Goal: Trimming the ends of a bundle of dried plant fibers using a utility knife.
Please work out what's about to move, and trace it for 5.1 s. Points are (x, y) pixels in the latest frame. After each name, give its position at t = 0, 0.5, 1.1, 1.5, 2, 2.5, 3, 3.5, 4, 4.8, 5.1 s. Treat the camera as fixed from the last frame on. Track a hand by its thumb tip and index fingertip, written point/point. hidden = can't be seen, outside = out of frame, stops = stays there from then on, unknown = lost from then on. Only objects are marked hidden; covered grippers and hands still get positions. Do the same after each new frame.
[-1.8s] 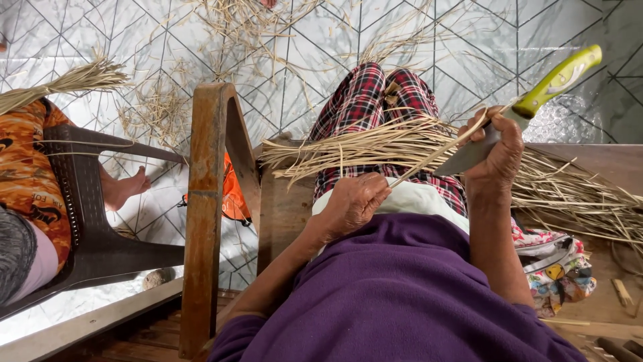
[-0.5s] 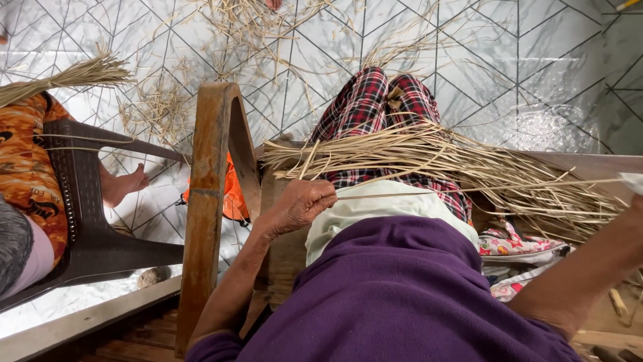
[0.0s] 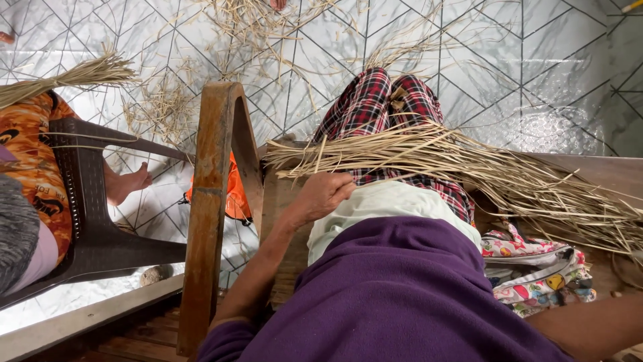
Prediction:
knife with yellow-green handle: hidden (620, 204) (440, 127) (425, 132) (442, 129) (427, 137) (448, 161) (439, 172) (413, 172) (371, 178) (362, 188)
single dried fiber strip: (482, 167) (432, 136) (414, 147) (410, 152) (414, 158) (412, 155) (407, 165) (390, 168) (381, 173) hidden hidden
left hand: (356, 187)/(345, 197) (398, 162)/(381, 178) (413, 155)/(404, 170) (410, 158)/(403, 170) (408, 157)/(400, 173) (411, 166)/(411, 165) (393, 163)/(385, 165) (386, 168)/(375, 174) (384, 185)/(374, 183) (345, 193)/(340, 193) (335, 212)/(332, 212)

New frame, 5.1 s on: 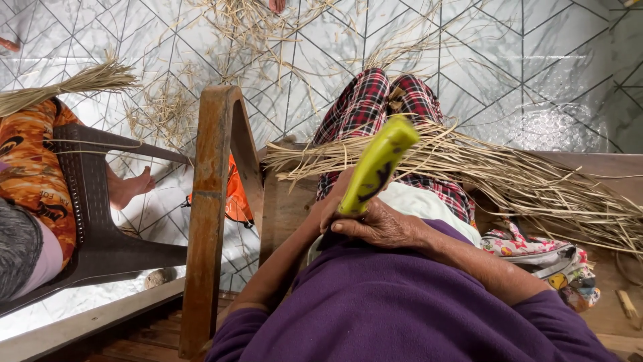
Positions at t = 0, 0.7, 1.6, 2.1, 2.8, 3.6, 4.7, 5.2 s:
knife with yellow-green handle: (360, 193) (340, 207) (538, 178) (517, 154) (433, 148) (423, 149) (488, 167) (417, 138)
single dried fiber strip: hidden (389, 178) (396, 178) (415, 175) (411, 169) (408, 168) (397, 161) (395, 158)
left hand: (336, 215)/(333, 216) (377, 179)/(375, 185) (386, 182)/(373, 189) (396, 182)/(382, 190) (408, 182)/(403, 184) (412, 182)/(406, 185) (384, 167)/(378, 183) (393, 165)/(389, 171)
right hand: (331, 225)/(316, 224) (333, 237)/(320, 235) (491, 204)/(470, 211) (476, 174)/(464, 183) (413, 161)/(425, 179) (407, 162)/(417, 170) (428, 162)/(421, 183) (394, 147)/(395, 149)

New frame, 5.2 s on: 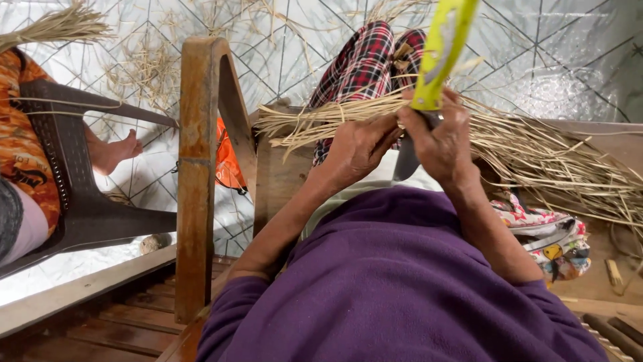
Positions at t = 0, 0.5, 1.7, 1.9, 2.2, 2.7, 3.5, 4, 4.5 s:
knife with yellow-green handle: (428, 97) (415, 85) hidden hidden (396, 95) (366, 102) (469, 47) (630, 110) (584, 122)
single dried fiber strip: (402, 119) (397, 122) (437, 136) (359, 123) (347, 120) (344, 115) (397, 116) (417, 135) (369, 103)
left hand: (399, 127)/(394, 133) (397, 131)/(396, 150) (326, 134)/(319, 154) (340, 128)/(333, 147) (349, 132)/(344, 141) (345, 130)/(336, 137) (346, 153)/(334, 173) (300, 159)/(292, 178) (357, 104)/(363, 124)
right hand: (401, 106)/(402, 109) (398, 90)/(411, 111) unknown

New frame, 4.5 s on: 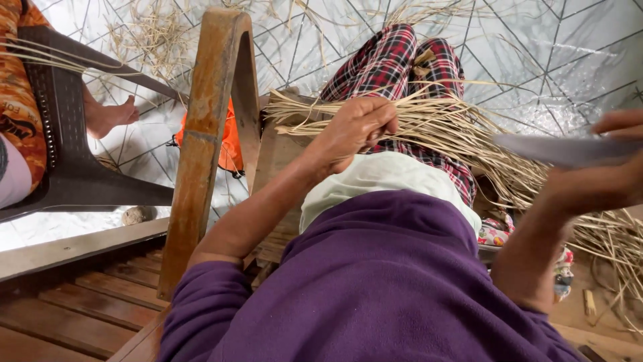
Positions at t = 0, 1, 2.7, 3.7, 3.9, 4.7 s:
knife with yellow-green handle: (596, 158) (452, 176) hidden (437, 128) (443, 126) (557, 63)
single dried fiber strip: (407, 109) (405, 148) (409, 137) (408, 138) (411, 138) (437, 134)
left hand: (394, 107)/(396, 128) (408, 147)/(404, 164) (378, 158)/(364, 161) (396, 151)/(406, 141) (406, 151)/(406, 148) (371, 179)/(355, 199)

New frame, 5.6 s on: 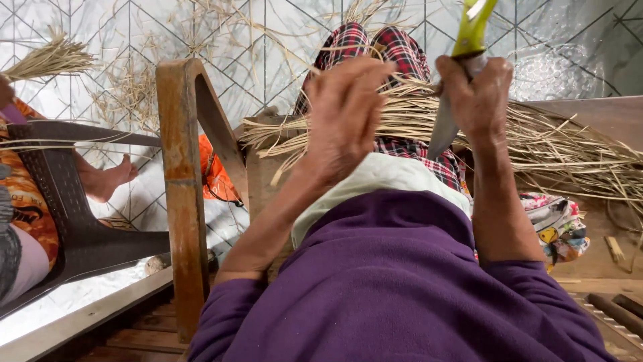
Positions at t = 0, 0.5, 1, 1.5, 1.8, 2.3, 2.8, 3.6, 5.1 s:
knife with yellow-green handle: (467, 52) (432, 77) (398, 92) (459, 66) (531, 41) (544, 66) (565, 104) (388, 105) (567, 89)
single dried fiber strip: (402, 78) (399, 104) (391, 114) (404, 122) (412, 116) (420, 140) (341, 123) (367, 123) (364, 115)
left hand: (371, 91)/(384, 65) (404, 117)/(399, 120) (394, 129)/(383, 140) (371, 150)/(359, 168) (340, 161)/(327, 181) (289, 159)/(282, 180) (328, 139)/(320, 156) (370, 132)/(362, 148) (353, 120)/(355, 138)
right hand: (441, 60)/(442, 67) (401, 84)/(418, 114) (388, 97)/(407, 117) (436, 66)/(448, 83) (509, 41)/(525, 50) unknown

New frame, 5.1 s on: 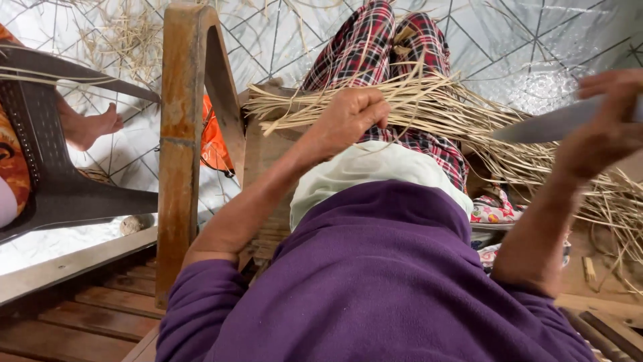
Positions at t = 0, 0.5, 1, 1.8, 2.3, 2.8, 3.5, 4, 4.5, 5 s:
knife with yellow-green handle: (608, 111) (438, 103) (414, 89) (514, 47) (498, 63) (490, 76) (577, 85) (571, 95) (564, 106) (555, 120)
single dried fiber strip: (402, 103) (399, 112) (398, 115) (387, 97) (432, 75) (443, 95) (449, 99) (471, 114) (500, 76) (440, 107)
left hand: (389, 106)/(387, 125) (396, 127)/(384, 129) (398, 132)/(385, 144) (291, 116)/(295, 114) (419, 112)/(423, 82) (438, 110)/(423, 120) (391, 114)/(382, 123) (394, 121)/(389, 120) (396, 113)/(394, 116) (393, 110)/(390, 119)
right hand: (603, 83)/(592, 85) (405, 105)/(398, 105) (394, 94)/(406, 107) (487, 48)/(495, 72) (467, 63)/(469, 77) (460, 74)/(465, 95) (544, 77)/(572, 88) unknown

